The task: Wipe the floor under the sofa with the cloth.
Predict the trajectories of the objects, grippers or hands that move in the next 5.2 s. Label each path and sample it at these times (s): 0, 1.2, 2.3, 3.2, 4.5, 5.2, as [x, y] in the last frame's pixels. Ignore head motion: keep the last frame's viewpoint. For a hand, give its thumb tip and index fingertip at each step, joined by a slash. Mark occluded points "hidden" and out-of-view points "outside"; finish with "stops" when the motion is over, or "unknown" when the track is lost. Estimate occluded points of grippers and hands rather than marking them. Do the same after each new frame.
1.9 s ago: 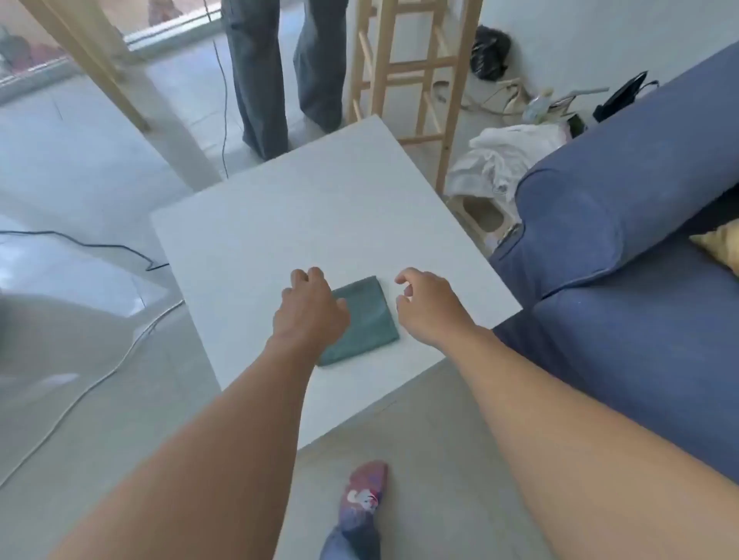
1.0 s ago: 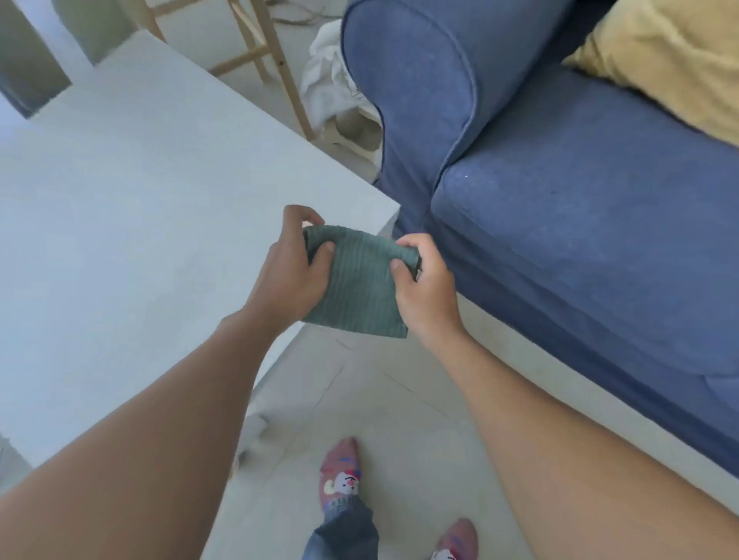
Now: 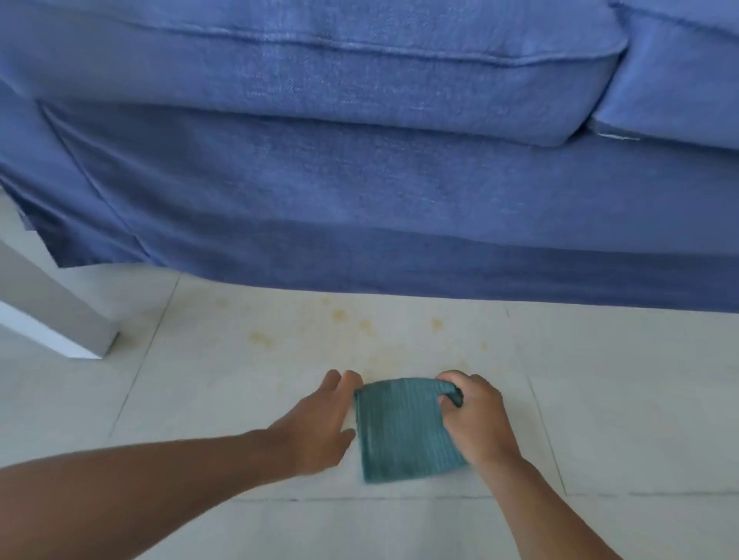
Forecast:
folded teal cloth: [409, 428] [452, 372] [399, 324] [309, 303] [199, 341] [250, 463]
left hand: [353, 432]/[360, 394] [317, 425]/[314, 348] [233, 411]/[220, 364] [195, 418]/[172, 366] [132, 425]/[111, 378] [173, 403]/[165, 363]
right hand: [444, 397]/[432, 384] [427, 368]/[438, 335] [374, 324]/[380, 296] [283, 310]/[285, 281] [161, 357]/[161, 322] [203, 499]/[207, 441]

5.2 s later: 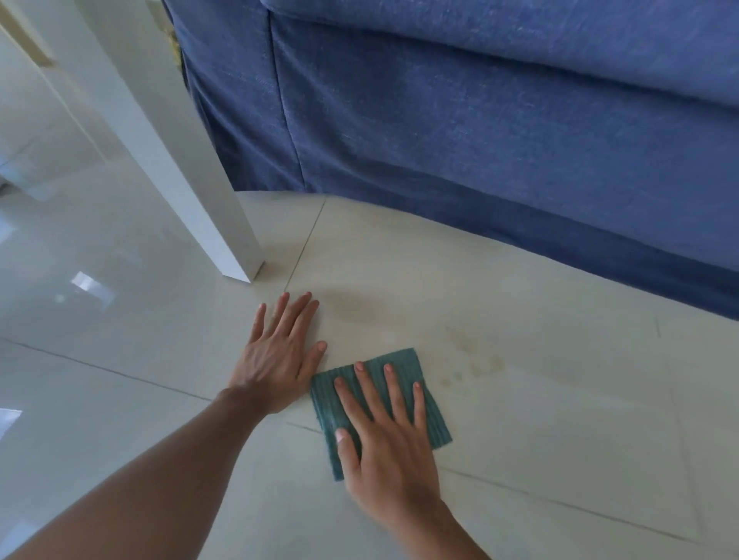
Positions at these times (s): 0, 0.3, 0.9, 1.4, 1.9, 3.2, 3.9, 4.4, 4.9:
folded teal cloth: [379, 411] [574, 433] [586, 404] [552, 408] [438, 443] [450, 299] [403, 356] [451, 308] [401, 348]
left hand: [322, 338]/[312, 299] [353, 342]/[344, 304] [348, 338]/[345, 308] [347, 336]/[345, 308] [344, 334]/[345, 306] [418, 275]/[421, 269] [348, 338]/[339, 302] [346, 329]/[341, 300] [383, 308]/[381, 283]
right hand: [340, 432]/[343, 381] [533, 424]/[548, 388] [550, 393]/[570, 360] [513, 397]/[534, 365] [398, 465]/[411, 404] [488, 291]/[485, 283] [379, 340]/[396, 305] [431, 289]/[453, 264] [445, 318]/[436, 310]

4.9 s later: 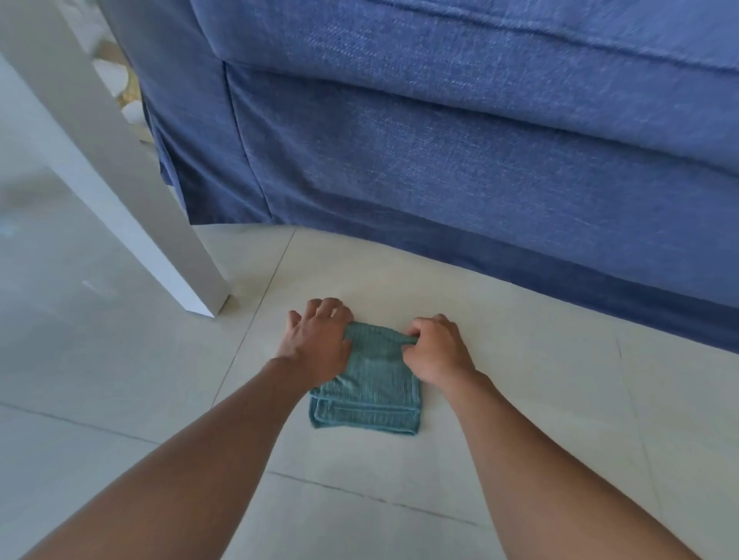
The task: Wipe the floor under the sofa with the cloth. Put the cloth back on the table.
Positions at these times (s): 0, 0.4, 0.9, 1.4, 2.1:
folded teal cloth: [369, 379] [370, 364] [349, 345] outside hidden
left hand: [349, 339]/[348, 313] [345, 311]/[336, 304] [324, 342]/[326, 284] unknown
right hand: [412, 347]/[404, 338] [401, 353]/[402, 316] [391, 340]/[376, 305] outside unknown

